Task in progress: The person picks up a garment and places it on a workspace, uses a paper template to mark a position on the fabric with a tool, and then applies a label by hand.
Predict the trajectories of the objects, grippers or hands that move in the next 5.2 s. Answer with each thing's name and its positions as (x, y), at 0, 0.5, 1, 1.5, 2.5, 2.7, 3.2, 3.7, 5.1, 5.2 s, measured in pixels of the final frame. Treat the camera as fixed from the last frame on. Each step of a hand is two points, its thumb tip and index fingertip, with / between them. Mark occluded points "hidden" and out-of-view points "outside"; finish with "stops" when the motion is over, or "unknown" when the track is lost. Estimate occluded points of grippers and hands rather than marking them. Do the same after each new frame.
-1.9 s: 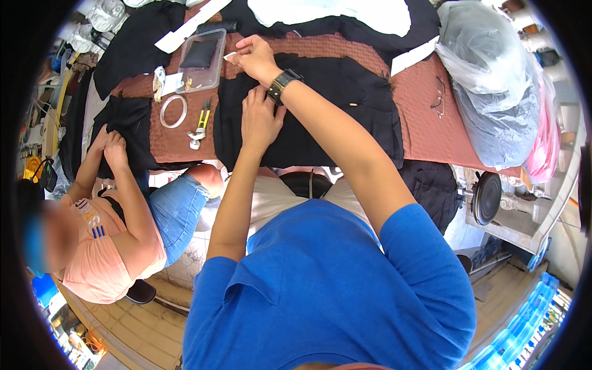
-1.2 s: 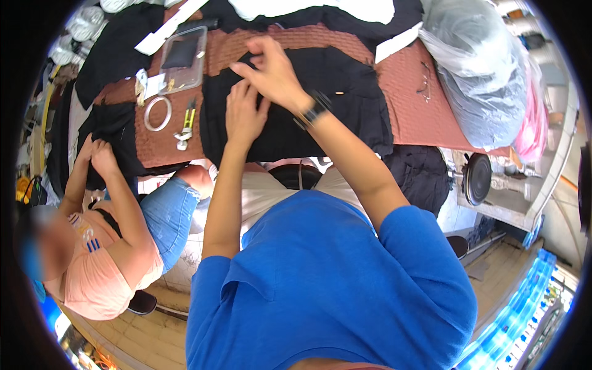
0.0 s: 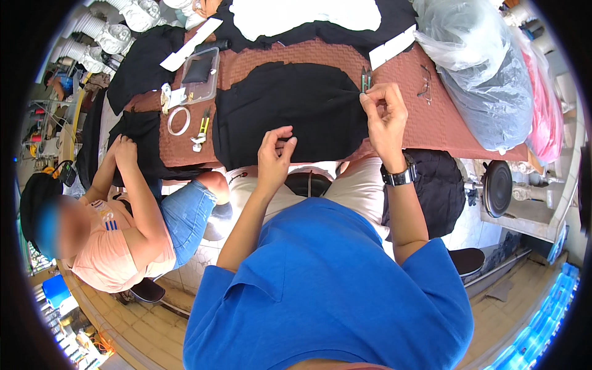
black fabric garment piece: (289, 111) (268, 124) (267, 99) (329, 107) (425, 113) (443, 134) (424, 221) (425, 185) (414, 159) (414, 159)
left hand: (294, 141)/(291, 130) (279, 131)/(280, 123) (223, 97)/(240, 91) (244, 113)/(254, 106) (315, 19)/(322, 13) (364, 67)/(369, 46) (362, 227)/(374, 225) (392, 202)/(409, 196) (384, 185)/(387, 176) (372, 133)/(372, 124)
right hand: (366, 97)/(371, 101) (223, 210)/(211, 202) (328, 64)/(301, 55) (413, 50)/(402, 43) (553, 181)/(554, 174) (544, 198)/(548, 188) (505, 248)/(508, 242) (530, 186)/(529, 186) (468, 188)/(475, 186) (460, 176)/(466, 174)

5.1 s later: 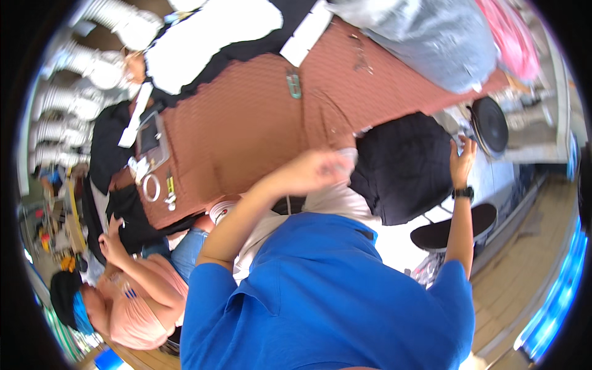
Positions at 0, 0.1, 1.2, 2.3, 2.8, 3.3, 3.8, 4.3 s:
white fabric piece: (211, 39) (211, 39) (211, 50) (412, 176) (408, 171) stops
black fabric garment piece: (245, 51) (245, 51) (245, 51) (245, 51) (245, 51) (245, 51) (245, 51) (214, 38)
left hand: (345, 181)/(349, 168) (310, 134)/(311, 123) (155, 91)/(163, 67) (379, 190)/(383, 182) (369, 173)/(377, 170) (377, 185)/(390, 172) (346, 170)/(355, 158) (187, 80)/(183, 81)
right hand: (454, 141)/(461, 136) (438, 133)/(444, 128) (280, 16)/(266, 3) (439, 142)/(442, 132) (439, 133)/(445, 131) (443, 137)/(459, 133) (420, 133)/(444, 127) (214, 89)/(208, 57)

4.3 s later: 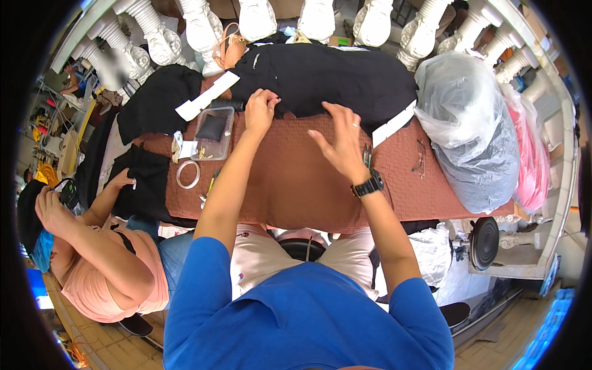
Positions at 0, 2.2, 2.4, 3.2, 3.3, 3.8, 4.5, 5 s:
black fabric garment piece: (324, 81) hidden hidden (264, 252) (267, 238) (276, 238) (278, 220) (272, 234)

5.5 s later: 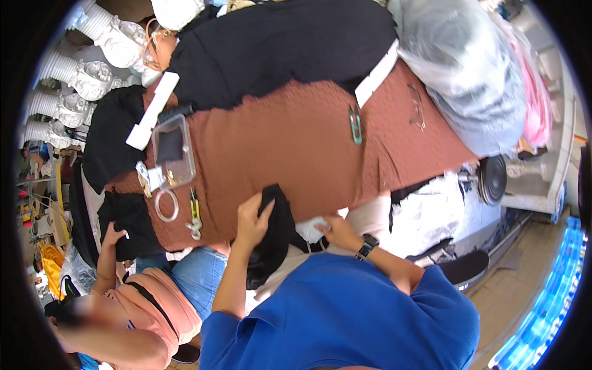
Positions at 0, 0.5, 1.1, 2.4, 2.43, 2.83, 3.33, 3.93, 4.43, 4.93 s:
black fabric garment piece: (273, 236) (321, 275) (321, 275) (321, 275) (321, 275) (347, 262) (298, 273) (266, 288) (289, 279) (298, 200)
white fabric piece: (311, 228) (389, 287) (429, 240) (424, 223) (426, 221) (443, 217) stops
left hand: (274, 204)/(272, 198) (371, 267)/(376, 235) (402, 225)/(401, 219) (406, 212)/(404, 207) (407, 211)/(405, 206) (399, 200)/(396, 199) (240, 232)/(237, 168) unknown
right hand: (319, 225)/(317, 214) (382, 272)/(378, 262) (463, 210)/(460, 201) (452, 202)/(455, 197) (453, 202)/(456, 196) (416, 201)/(423, 182) (325, 274)/(296, 226) (537, 175)/(497, 112) (489, 174)/(480, 149) (392, 245)/(384, 239)

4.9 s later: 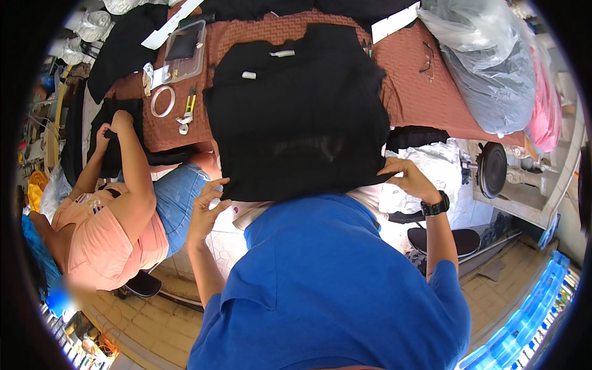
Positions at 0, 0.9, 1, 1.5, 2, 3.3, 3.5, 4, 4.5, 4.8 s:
white notched paper template: (395, 22) (395, 22) (395, 22) (395, 22) (395, 22) (292, 56) (309, 60) (316, 59) stops
left hand: (231, 204)/(228, 201) (234, 51)/(225, 48) (229, 41)/(222, 37) (270, 60)/(254, 39) (328, 99)/(325, 69) (294, 66)/(284, 43) (308, 67)/(299, 44) (314, 65)/(303, 44) (296, 79)/(294, 63) (310, 102)/(306, 77)
right hand: (387, 184)/(379, 176) (346, 33)/(347, 32) (348, 25)/(348, 25) (318, 58)/(328, 38) (324, 52)/(330, 32) (333, 51)/(333, 39) (335, 40)/(332, 29) (325, 39)/(327, 28) stops

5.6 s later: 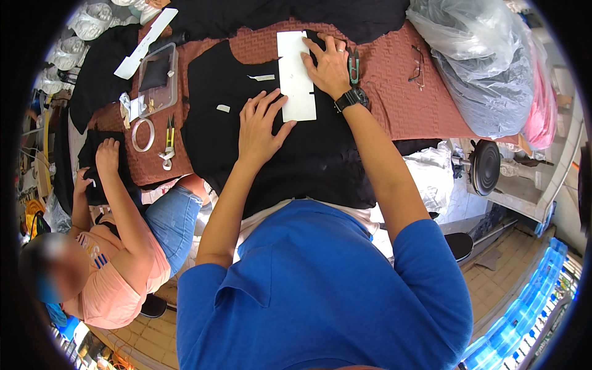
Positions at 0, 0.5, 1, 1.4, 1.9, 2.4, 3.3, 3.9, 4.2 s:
left hand: (292, 122)/(286, 98) (290, 122)/(286, 98) (291, 122)/(286, 98) (290, 121)/(286, 97) (290, 120)/(286, 98) (290, 120)/(287, 98) (290, 121)/(287, 98) (294, 112)/(292, 92) (303, 109)/(302, 89)

